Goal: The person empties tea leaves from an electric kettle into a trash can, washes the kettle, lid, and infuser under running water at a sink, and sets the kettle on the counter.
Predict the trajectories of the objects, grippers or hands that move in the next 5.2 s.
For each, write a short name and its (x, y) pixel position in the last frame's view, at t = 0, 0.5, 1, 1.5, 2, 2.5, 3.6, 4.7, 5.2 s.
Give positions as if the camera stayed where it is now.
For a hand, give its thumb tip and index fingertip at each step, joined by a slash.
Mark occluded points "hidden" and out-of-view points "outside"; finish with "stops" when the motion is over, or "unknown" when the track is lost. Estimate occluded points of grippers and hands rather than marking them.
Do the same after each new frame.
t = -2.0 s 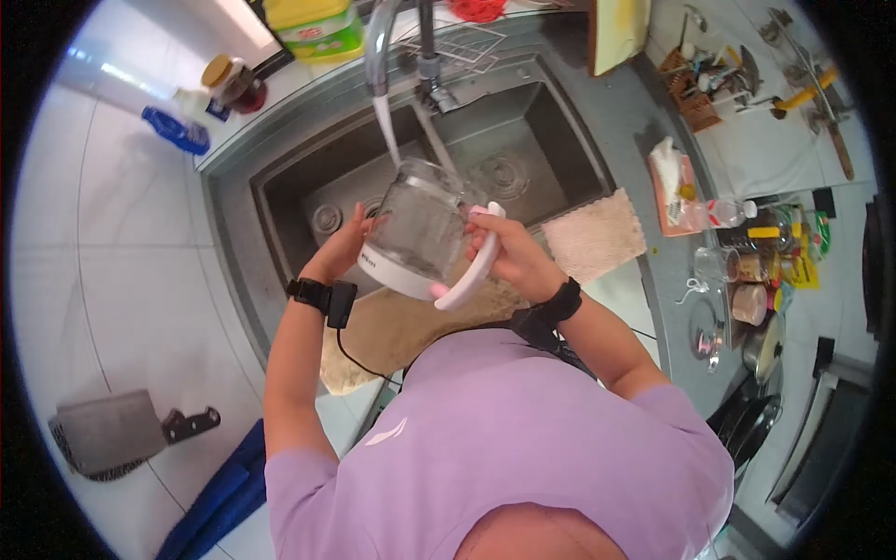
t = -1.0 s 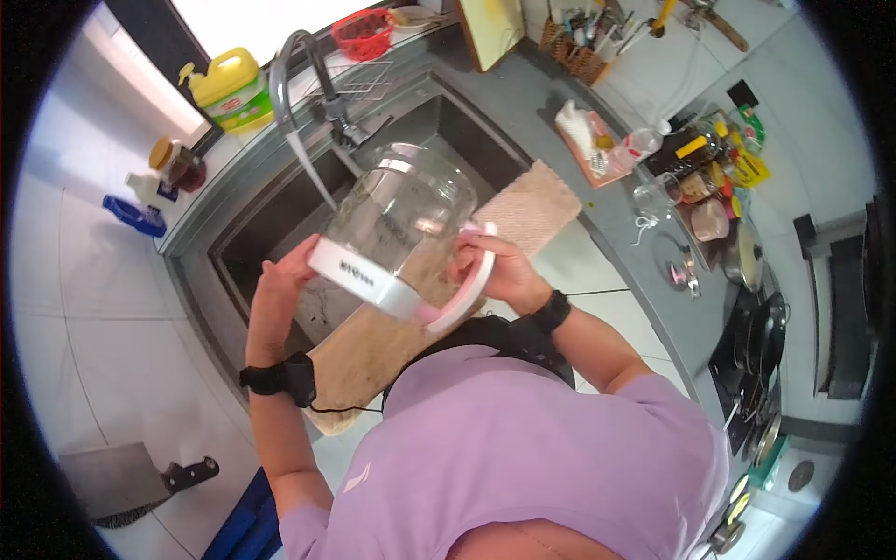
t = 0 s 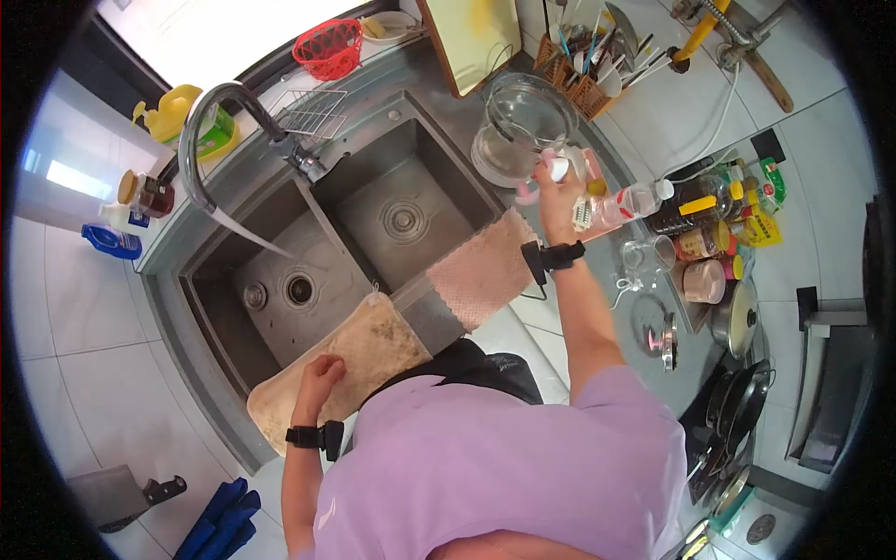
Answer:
glass lid with pink knob: (662, 337) (662, 337) (662, 337) (663, 332) (426, 295) (281, 277) (297, 257) (293, 259) (285, 240)
left hand: (340, 364)/(343, 363) (347, 355)/(349, 351) (357, 343)/(360, 339) (349, 340)/(350, 336) (321, 322)/(332, 315) (254, 295)/(264, 291) (286, 292)/(290, 286) (282, 280)/(278, 266) (259, 287)/(259, 281)
right hand: (541, 163)/(542, 162) (535, 163)/(555, 151) (640, 323)/(643, 320) (672, 349)/(666, 339) (465, 312)/(461, 294) (305, 244)/(303, 261) (304, 259)/(303, 251) (291, 255)/(288, 260) (286, 237)/(282, 226)

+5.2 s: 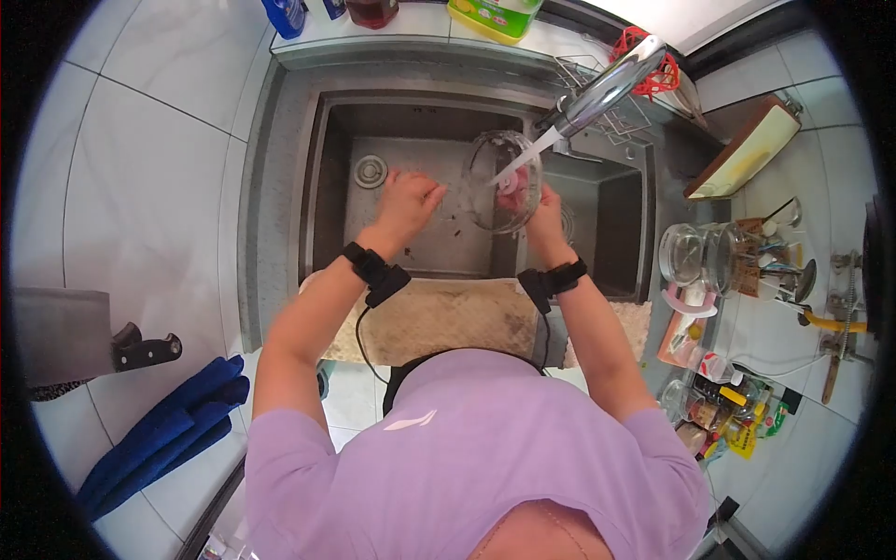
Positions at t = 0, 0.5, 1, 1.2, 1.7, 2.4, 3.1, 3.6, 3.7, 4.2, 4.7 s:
glass lid with pink knob: (503, 182) (510, 192) (496, 206) (490, 184) (486, 200) (499, 218) (502, 200) (468, 165) (463, 166) (457, 201) (477, 197)
left hand: (434, 197)/(436, 190) (474, 208)/(476, 199) (463, 214)/(463, 214) (458, 194)/(465, 191) (480, 205)/(478, 212) (499, 227)/(501, 218) (453, 207)/(457, 202) (444, 192)/(436, 168) (440, 192)/(430, 170) (420, 211)/(426, 208) (435, 215)/(450, 227)
right hand: (515, 187)/(512, 170) (527, 200)/(522, 184) (523, 212)/(515, 214) (518, 192)/(505, 201) (516, 199)/(501, 206) (519, 218)/(515, 212) (518, 199)/(505, 200) (522, 193)/(507, 190) (518, 195)/(503, 192) (506, 213)/(497, 208) (499, 231)/(501, 216)

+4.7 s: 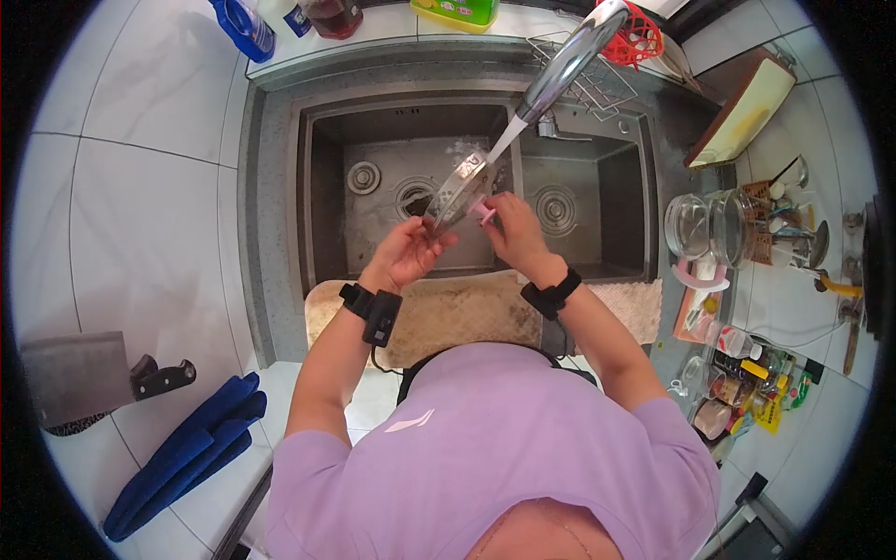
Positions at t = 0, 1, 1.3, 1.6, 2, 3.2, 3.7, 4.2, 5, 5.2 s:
glass lid with pink knob: (462, 193) (600, 212) (711, 202) (737, 221) (664, 239) (455, 184) (461, 183) (459, 199) (458, 185) (462, 186)
left hand: (423, 216)/(437, 226) (440, 257)/(455, 254) (422, 264)/(435, 261) (429, 268)/(441, 264) (518, 277)/(524, 256) (448, 189)/(437, 190) (450, 189)/(439, 190) (455, 202)/(447, 202) (453, 193)/(439, 180) (458, 197)/(445, 181)
right hand: (489, 224)/(488, 209) (633, 225)/(615, 228) (719, 227)/(711, 215) (752, 236)/(738, 234) (684, 265)/(670, 258) (477, 166)/(467, 179) (489, 170)/(478, 181) (470, 186)/(480, 180) (476, 190)/(475, 177) (488, 188)/(475, 179)

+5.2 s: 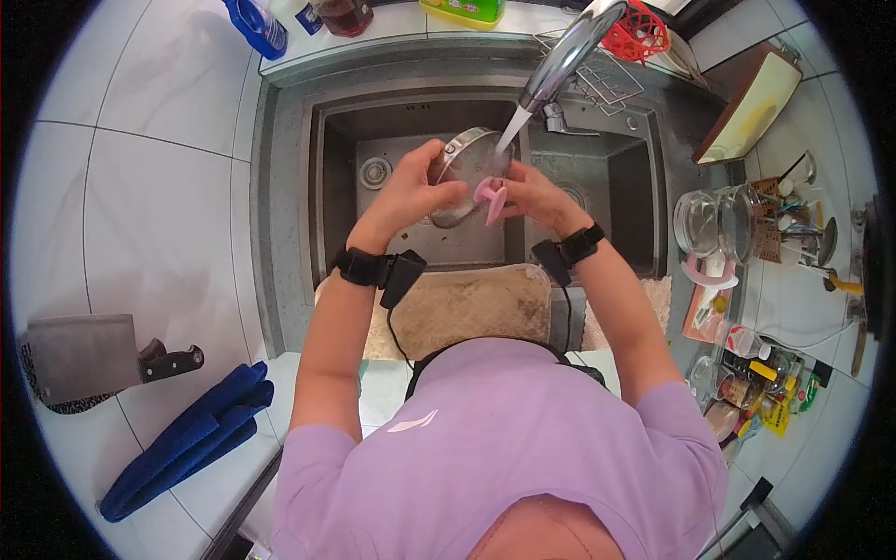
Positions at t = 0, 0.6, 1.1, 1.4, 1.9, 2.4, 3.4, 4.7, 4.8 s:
glass lid with pink knob: (470, 178) (460, 165) (470, 169) (479, 175) (477, 177) (486, 163) (485, 170) (711, 198) (735, 200)
left hand: (466, 188)/(453, 173) (434, 151)/(436, 144) (468, 175)/(460, 144) (475, 177)/(478, 160) (429, 171)/(437, 160) (464, 155)/(468, 164) (497, 217)/(495, 197) (426, 263)/(431, 251) (426, 265)/(432, 253)
right hand: (496, 181)/(484, 172) (479, 165)/(490, 130) (506, 163)/(500, 166) (511, 172)/(509, 172) (510, 179)/(508, 174) (488, 191)/(498, 178) (498, 179)/(484, 175) (735, 215)/(734, 208) (762, 206)/(758, 205)

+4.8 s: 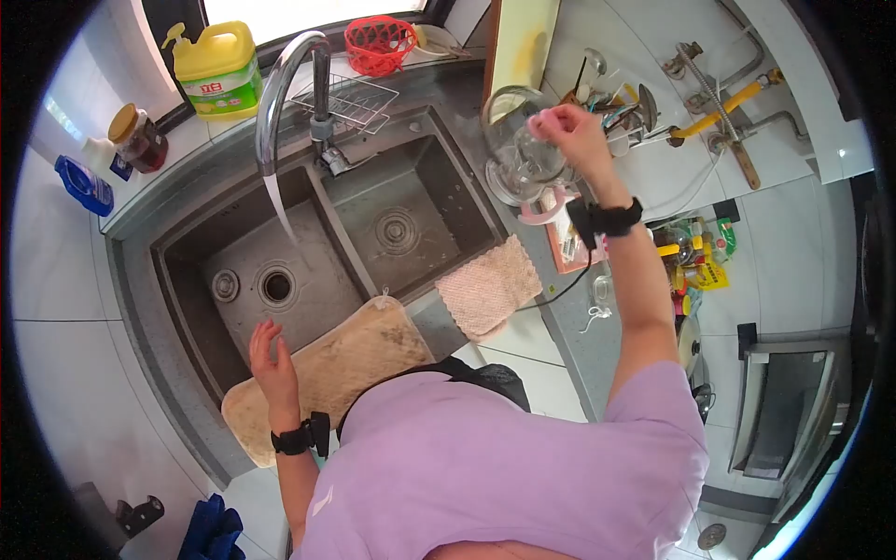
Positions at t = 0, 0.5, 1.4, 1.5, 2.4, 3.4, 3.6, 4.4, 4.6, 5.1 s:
glass lid with pink knob: (526, 133) (559, 143) stops
round metal drain cover: (396, 230) (396, 230) (396, 230) (396, 230) (396, 230) (392, 229) (393, 228) (383, 225) (380, 224) (360, 224)
left hand: (279, 342)/(279, 329) (285, 349)/(282, 338) (278, 360)/(271, 351) (271, 368)/(265, 358) (247, 356)/(243, 347) (275, 354)/(273, 348) (276, 348)/(274, 341) (242, 301)/(243, 299) (250, 316)/(253, 320) (262, 355)/(263, 358)
right hand: (541, 119)/(540, 121) (570, 126)/(573, 133) (557, 170)/(561, 157) (521, 194)/(518, 184) (386, 136)/(382, 133) (397, 232)/(397, 225) (398, 235)/(396, 226) (388, 233)/(390, 219) (382, 236)/(381, 225) (456, 264)/(451, 252)

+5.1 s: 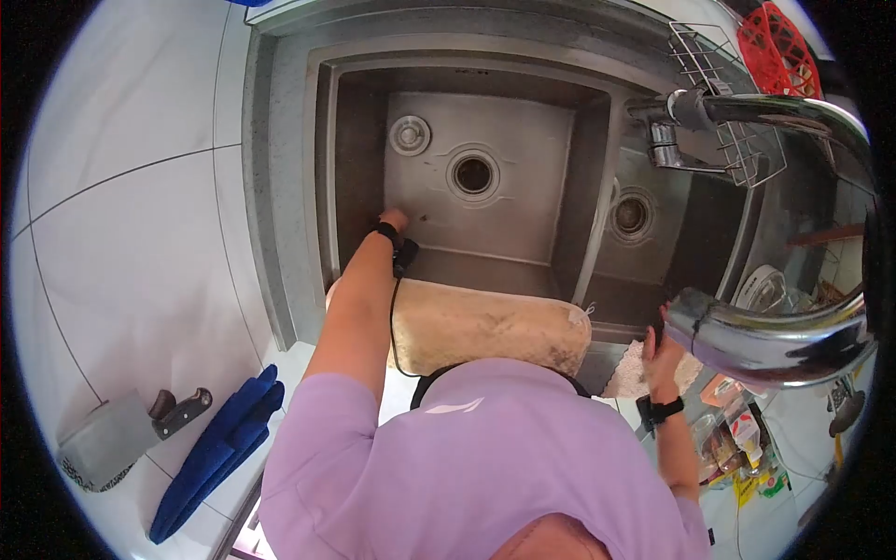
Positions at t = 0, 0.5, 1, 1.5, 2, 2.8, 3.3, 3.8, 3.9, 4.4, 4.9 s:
metal drain strainer basket: (473, 174) (473, 174) (473, 174) (476, 174) (473, 186) (466, 222) (463, 277) (487, 267) (486, 271) (464, 307) (489, 356)
left hand: (405, 221)/(403, 222) (455, 180)/(456, 183) (471, 190)/(466, 190) (477, 191)/(477, 186) (483, 206)/(481, 193) (458, 250)/(466, 245) (459, 304)/(465, 297) (479, 298)/(485, 291) (479, 303)/(487, 294) (467, 333)/(475, 326) (485, 355)/(497, 358)
right hand: (656, 325)/(663, 308) (657, 330)/(661, 312) (656, 329)/(658, 321) (656, 334)/(658, 325) (656, 334)/(658, 326) (694, 200)/(697, 186) (672, 131)/(676, 120) (683, 141)/(676, 124) (683, 146)/(680, 131) (689, 159)/(689, 155) (515, 372)/(516, 370)

